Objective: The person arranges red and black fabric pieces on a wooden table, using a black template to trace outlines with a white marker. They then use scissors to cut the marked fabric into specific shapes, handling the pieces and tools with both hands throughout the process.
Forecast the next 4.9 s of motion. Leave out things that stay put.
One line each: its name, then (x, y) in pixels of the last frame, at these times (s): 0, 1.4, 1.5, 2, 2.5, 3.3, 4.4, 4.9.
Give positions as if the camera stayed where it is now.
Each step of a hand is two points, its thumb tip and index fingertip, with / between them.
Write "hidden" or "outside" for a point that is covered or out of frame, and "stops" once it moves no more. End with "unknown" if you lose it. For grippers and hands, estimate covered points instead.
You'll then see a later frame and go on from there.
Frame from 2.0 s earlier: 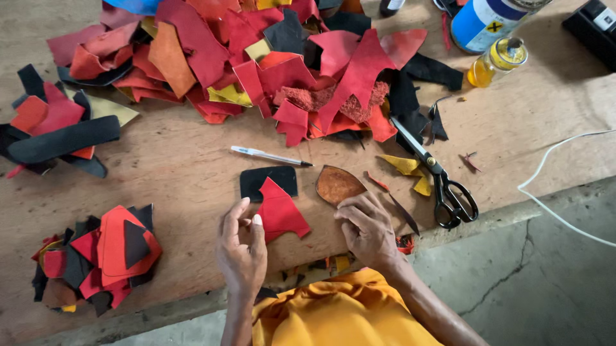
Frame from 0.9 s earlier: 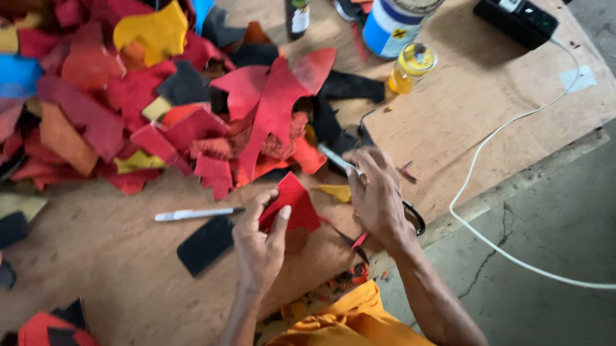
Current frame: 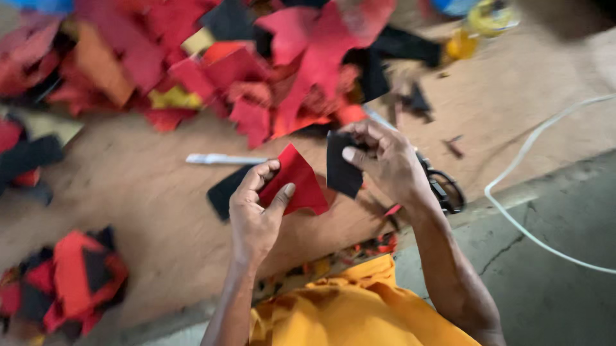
red angular leather piece: (295, 183) (259, 216) stops
black notched leather scrap: (345, 164) (289, 199) (291, 198) (297, 204) (309, 194) (238, 148) stops
bunch of red leather scraps: (289, 77) (289, 77) (289, 77) (289, 77) (289, 77) (301, 58) (311, 119) (301, 115)
left hand: (292, 187)/(280, 167) (260, 223)/(219, 189) (261, 221)/(222, 188) (264, 223)/(231, 189) (211, 220)/(199, 205) (251, 218)/(225, 195) (251, 217)/(227, 191) (257, 204)/(219, 176)
right hand: (346, 155)/(343, 135) (293, 222)/(296, 196) (296, 221)/(297, 193) (300, 221)/(301, 190) (319, 196)/(314, 173) (270, 111)/(263, 85) (271, 131)/(279, 95) (267, 76)/(278, 46)

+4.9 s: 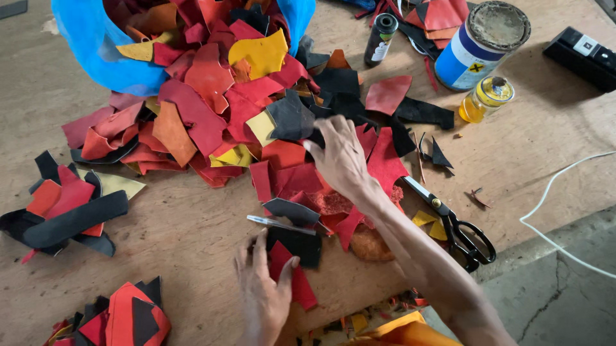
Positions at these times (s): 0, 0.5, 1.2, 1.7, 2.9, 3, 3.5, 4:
black rounded rectangular template: (294, 246) (294, 246) (294, 246) (294, 246) (294, 246) (279, 244) (280, 229) (263, 286)
dark brownish-black leather piece: (290, 116) (303, 153) (302, 234) (306, 219) hidden hidden (315, 251) (315, 251)
left hand: (295, 258)/(262, 230) (295, 257)/(262, 230) (291, 245)/(276, 218) (272, 242)/(264, 228) (250, 284)/(256, 263) (244, 286)/(250, 256) (237, 307)/(222, 291) (225, 311)/(211, 295)
right hand: (306, 145)/(317, 122) (332, 145)/(338, 144) (338, 212)/(330, 209) (325, 214)/(322, 200) (304, 252)/(304, 217) (301, 251)/(299, 216) (305, 218)/(298, 207) (283, 272)/(278, 253)

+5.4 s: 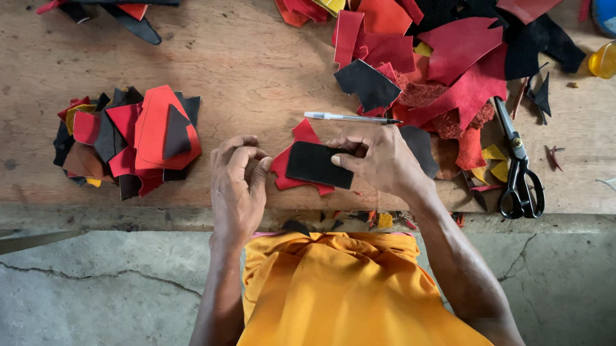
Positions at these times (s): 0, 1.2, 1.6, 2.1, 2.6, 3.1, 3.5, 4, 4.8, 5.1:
red angular leather piece: (299, 161) (299, 161) (299, 161) (299, 161) (299, 161) (297, 159) (304, 159) (306, 158) (298, 155) (268, 151)
black rounded rectangular template: (321, 165) (321, 167) (317, 167) (316, 168) (315, 165) (307, 168) (317, 168) (319, 168) (311, 165) (283, 161)
dark brownish-black leather piece: (417, 151) (417, 151) (409, 151) (405, 159) (406, 179) (403, 166) (400, 160) (363, 157) (345, 154) (339, 156)
left hand: (270, 159)/(261, 155) (292, 172)/(300, 141) (290, 173)/(314, 151) (299, 172)/(314, 156) (305, 171)/(308, 143) (303, 175)/(284, 144) (309, 173)/(296, 131) (315, 175)/(304, 139) (306, 172)/(292, 134) (274, 168)/(259, 129)
right hand: (336, 161)/(332, 145) (355, 153)/(346, 136) (418, 170)/(437, 142) (418, 166)/(426, 152) (415, 174)/(424, 146) (419, 170)/(420, 144) (417, 163)/(423, 147) (373, 166)/(382, 142) (377, 127)/(371, 107) (356, 168)/(364, 132)

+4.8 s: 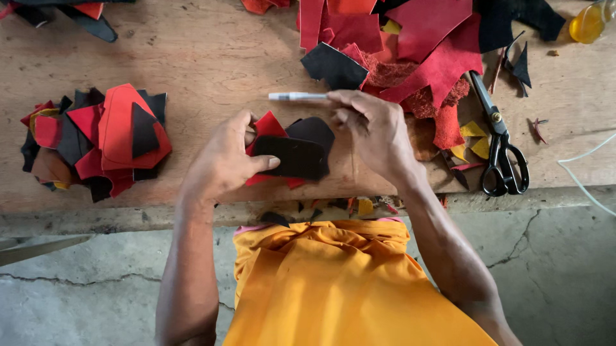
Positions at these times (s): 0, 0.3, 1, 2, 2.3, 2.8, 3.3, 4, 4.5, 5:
red angular leather piece: (269, 148) (239, 146) (266, 159) (273, 151) (270, 150) (273, 148) (273, 155) (265, 155) stops
black rounded rectangular template: (288, 157) (261, 155) (288, 168) (294, 158) (292, 159) (291, 155) (292, 157) (287, 160) stops
dark brownish-black leather piece: (311, 142) (305, 145) (312, 154) (313, 151) (311, 154) (310, 153) (311, 157) (312, 160) stops
left hand: (277, 164)/(260, 127) (245, 163)/(227, 125) (274, 177)/(265, 142) (281, 165)/(264, 128) (279, 168)/(269, 136) (283, 160)/(267, 126) (279, 162)/(257, 126) (279, 164)/(241, 106) (290, 207)/(290, 188) (300, 212)/(295, 186)
right hand: (340, 112)/(331, 92) (325, 156)/(327, 118) (331, 147)/(322, 115) (328, 143)/(322, 126) (313, 144)/(309, 131) (315, 150)/(312, 130) (325, 145)/(313, 131) (290, 167)/(283, 144) (291, 164)/(300, 131) (286, 164)/(294, 130)

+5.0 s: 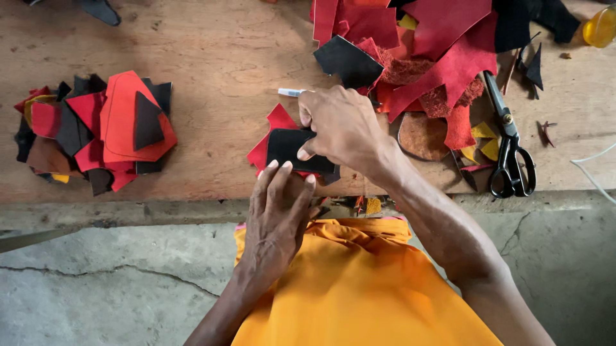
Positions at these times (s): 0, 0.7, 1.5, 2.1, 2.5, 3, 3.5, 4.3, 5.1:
red angular leather piece: (279, 143) (279, 143) (279, 143) (279, 143) (279, 143) (299, 151) (300, 146) (301, 151) (299, 152)
black rounded rectangular template: (301, 152) (302, 151) (363, 75) (299, 109) (369, 125) (387, 145) (397, 143) stops
left hand: (315, 206)/(313, 179) (316, 210)/(315, 179) (314, 212)/(313, 180) (309, 207)/(311, 175) (311, 206)/(312, 173) (324, 193)/(312, 169) (306, 173)/(301, 152) (306, 174)/(303, 155) (314, 180)/(308, 157)
right hand: (302, 156)/(313, 121) (310, 138)/(315, 126) (392, 58)/(407, 45) (317, 102)/(317, 86) (360, 113)/(374, 109) (349, 175)/(355, 128) (360, 182)/(358, 139) (352, 186)/(357, 140) (346, 191)/(353, 146)

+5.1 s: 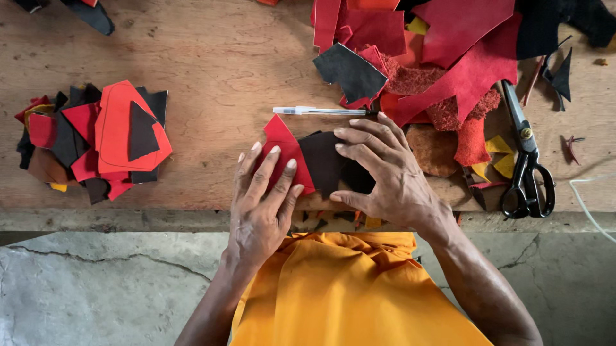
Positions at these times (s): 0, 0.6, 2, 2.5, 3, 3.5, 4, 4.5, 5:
red angular leather piece: (284, 157) (284, 157) (279, 155) (272, 149) (281, 155) (274, 149) stops
black rounded rectangular template: (362, 171) (362, 171) (362, 171) (362, 171) (362, 171) (365, 166) (330, 154) (279, 162) (267, 156)
dark brownish-black leather piece: (322, 161) (322, 161) (322, 161) (317, 160) (320, 160) (304, 167) stops
left hand: (300, 186)/(294, 163) (300, 187)/(293, 163) (308, 195)/(292, 165) (260, 175)/(264, 164) (297, 182)/(290, 155) (297, 180)/(286, 156) (294, 186)/(283, 157) (299, 181)/(235, 145) (301, 181)/(233, 148)
right hand: (333, 199)/(341, 151) (334, 201)/(345, 156) (340, 183)/(325, 160) (346, 192)/(327, 178) (345, 192)/(327, 178) (372, 177)/(392, 124) (360, 151)/(370, 122) (309, 151)/(316, 138) (297, 147)/(303, 136)

